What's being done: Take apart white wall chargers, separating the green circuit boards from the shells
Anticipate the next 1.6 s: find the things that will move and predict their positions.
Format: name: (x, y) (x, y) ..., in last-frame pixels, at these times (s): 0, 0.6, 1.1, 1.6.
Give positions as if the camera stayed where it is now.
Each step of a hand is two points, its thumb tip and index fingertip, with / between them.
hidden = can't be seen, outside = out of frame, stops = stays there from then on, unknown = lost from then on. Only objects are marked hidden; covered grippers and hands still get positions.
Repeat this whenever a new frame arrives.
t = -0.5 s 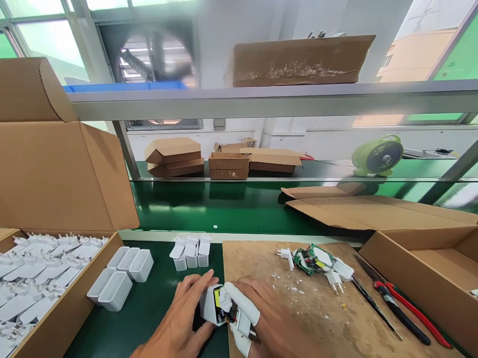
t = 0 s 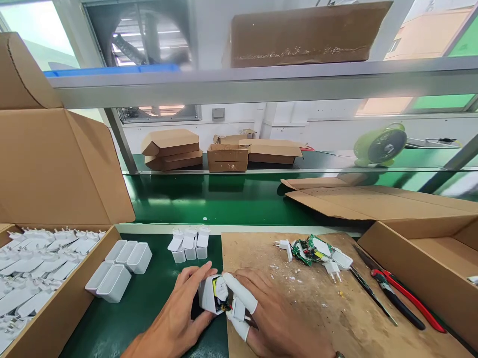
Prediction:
white wall charger with circuit board: (214, 294) (208, 287) (207, 282) (206, 283)
left hand: (204, 306)/(210, 265) (203, 296)/(204, 258) (204, 278)/(202, 252) (207, 279)/(204, 255)
right hand: (243, 313)/(218, 281) (231, 304)/(213, 280) (225, 299)/(205, 286) (219, 301)/(206, 288)

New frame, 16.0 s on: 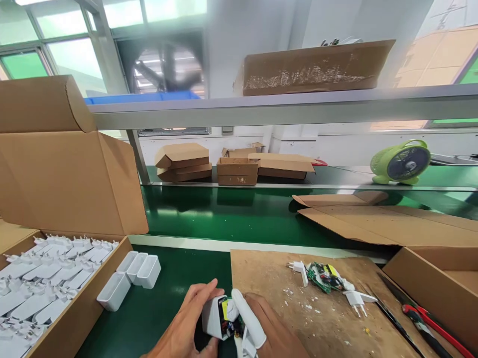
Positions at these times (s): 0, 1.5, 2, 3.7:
white charger shell: (215, 317) (210, 304) (204, 313) (222, 310)
green circuit board with white plug: (232, 314) (208, 288) (204, 302) hidden
left hand: (208, 336)/(218, 281) (204, 329)/(207, 267) (201, 295)/(201, 263) (217, 328)/(207, 282)

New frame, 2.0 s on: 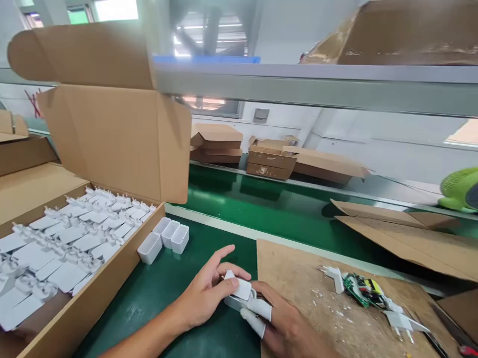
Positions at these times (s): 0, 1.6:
white charger shell: (238, 296) (257, 299)
left hand: (241, 280)/(235, 249) (247, 313)/(246, 269)
right hand: (251, 315)/(234, 295) (273, 298)/(250, 290)

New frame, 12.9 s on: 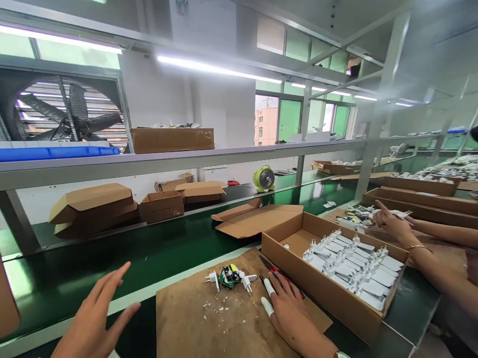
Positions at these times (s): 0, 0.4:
left hand: (134, 301)/(130, 282) outside/(114, 313)
right hand: (274, 312)/(266, 302) (227, 309)/(211, 286)

